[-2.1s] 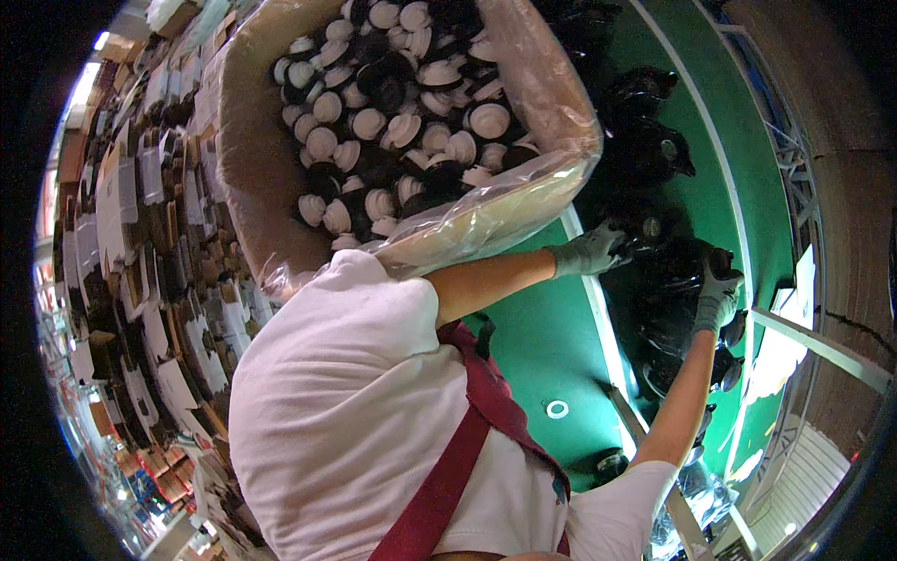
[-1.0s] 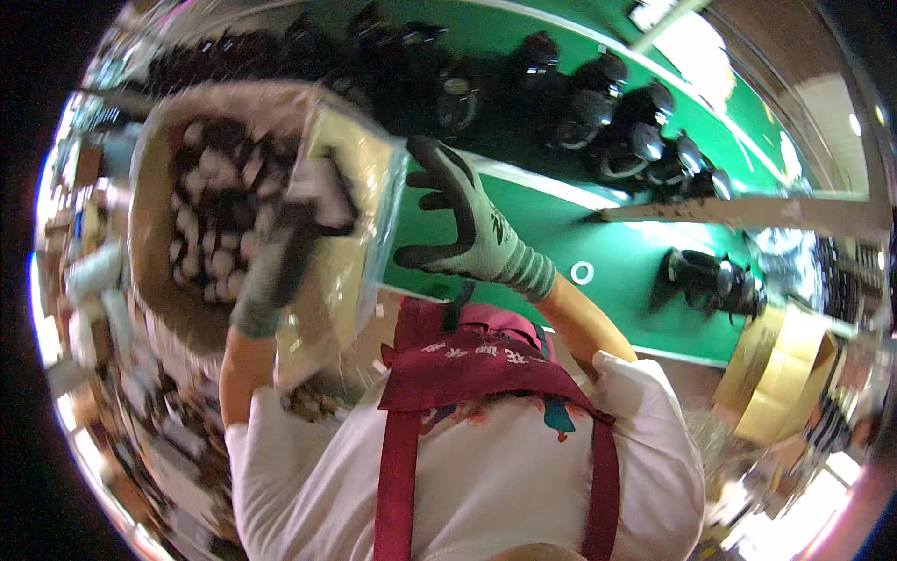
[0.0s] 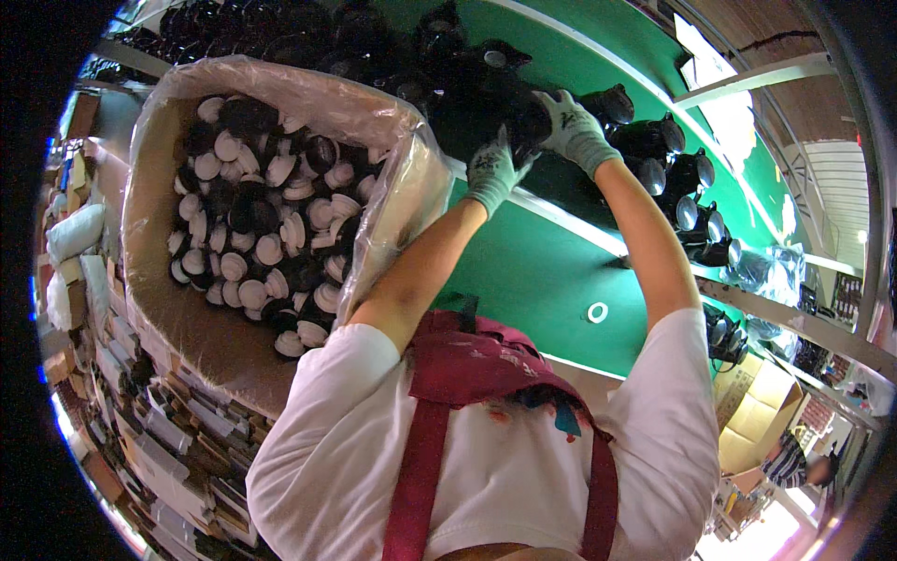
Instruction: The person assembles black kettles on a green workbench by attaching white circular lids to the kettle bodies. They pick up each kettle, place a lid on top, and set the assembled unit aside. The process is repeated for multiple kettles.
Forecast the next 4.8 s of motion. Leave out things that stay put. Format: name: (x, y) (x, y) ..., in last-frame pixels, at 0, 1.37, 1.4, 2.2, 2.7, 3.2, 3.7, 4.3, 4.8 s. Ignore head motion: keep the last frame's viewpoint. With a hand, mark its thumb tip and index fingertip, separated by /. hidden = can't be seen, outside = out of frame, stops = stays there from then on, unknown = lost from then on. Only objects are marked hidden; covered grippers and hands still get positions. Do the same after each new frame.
black kettle: (516, 129) (530, 125) (531, 130) (525, 133) (535, 141) (587, 155) (589, 148) stops
black kettle: (491, 67) (491, 67) (491, 67) (491, 67) (491, 67) (505, 72) (504, 126) (530, 127) (530, 127)
round white and black lid: (528, 119) (538, 114) (539, 120) (535, 124) (547, 131) (601, 144) stops
round white and black lid: hidden hidden hidden hidden hidden hidden hidden (311, 153) (500, 239)
left hand: (539, 161)/(501, 119) (535, 165)/(507, 124) (535, 165)/(508, 126) (537, 166)/(507, 126) (550, 169)/(515, 129) (543, 102)/(520, 64) (546, 128)/(530, 105) (338, 144)/(333, 134) (423, 181)/(439, 157)
right hand: (535, 140)/(539, 89) (545, 129)/(555, 85) (541, 132)/(551, 88) (520, 137)/(557, 96) (527, 133)/(571, 104) (586, 156)/(620, 126) (567, 215)/(590, 191) (537, 241)/(546, 219) (489, 256)/(511, 159)

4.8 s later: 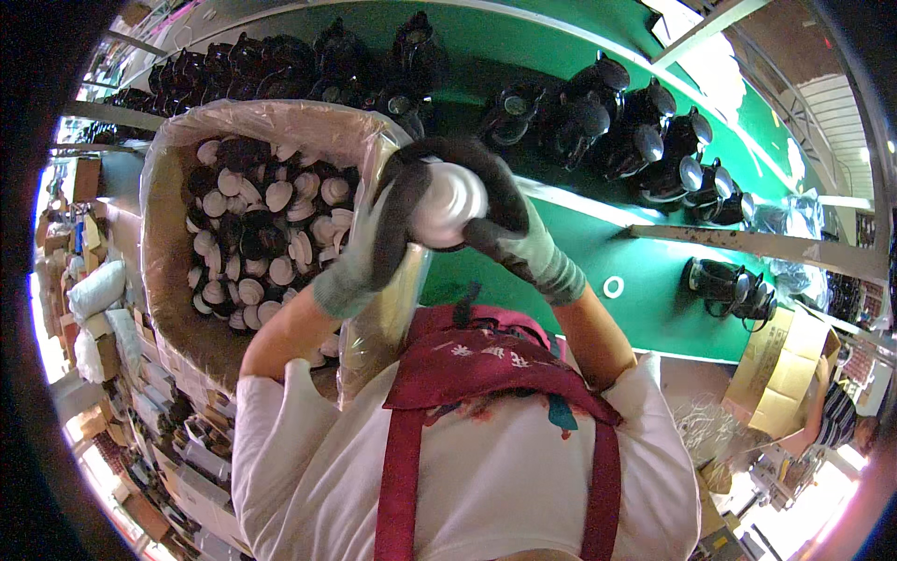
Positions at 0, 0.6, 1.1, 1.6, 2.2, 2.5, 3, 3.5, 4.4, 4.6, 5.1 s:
plastic-lined cardboard box of lids: (273, 245) (273, 245) (273, 245) (273, 245) (273, 245) (273, 245) (273, 245) (273, 245) (222, 268) (226, 277) (246, 288)
black kettle: (512, 112) (517, 116) (515, 124) (526, 117) (515, 125) (519, 123) (551, 108) (545, 78) stops
round white and black lid: (448, 202) (579, 132) (517, 112) (540, 97) (528, 115) (532, 113) (560, 82) (552, 59) stops
left hand: (397, 174)/(412, 151) (527, 138)/(477, 101) (528, 146)/(491, 114) (530, 152)/(502, 132) (510, 146)/(484, 111) (515, 147)/(488, 112) (536, 186)/(503, 149) (448, 251)/(416, 231) (259, 362)/(203, 362) (219, 384)/(203, 396) (260, 407)/(255, 403)
right hand: (466, 233)/(477, 140) (556, 142)/(574, 111) (533, 131)/(509, 85) (549, 99)/(550, 101) (499, 118)/(522, 87) (519, 136)/(521, 84) (536, 97)/(575, 69) (401, 117)/(402, 79) (345, 188)/(338, 148) (326, 201)/(312, 161) (287, 211)/(267, 180)

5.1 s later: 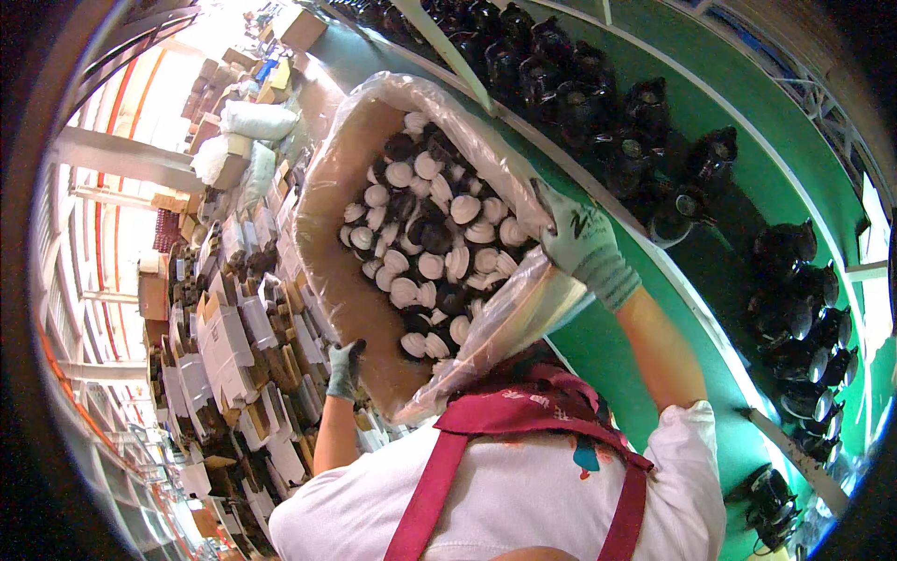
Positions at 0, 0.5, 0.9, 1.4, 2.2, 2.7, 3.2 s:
plastic-lined cardboard box of lids: (435, 245) (429, 189) (425, 178) stops
black kettle: (677, 215) (660, 176) (688, 224) (699, 237) (704, 226) (710, 232) (710, 232)
round white and black lid: hidden hidden hidden (460, 160) (655, 112) hidden hidden
left hand: (358, 338)/(355, 331) (364, 207)/(366, 208) (452, 169)/(430, 136) (467, 171)/(459, 139) (665, 132)/(666, 115) (587, 100)/(576, 69) (453, 141)/(421, 126)
right hand: (541, 223)/(537, 180) (627, 166)/(655, 131) (696, 241)/(711, 212) (692, 245)/(718, 224) (727, 226)/(746, 223) (743, 251)/(771, 249) (667, 301)/(677, 286)

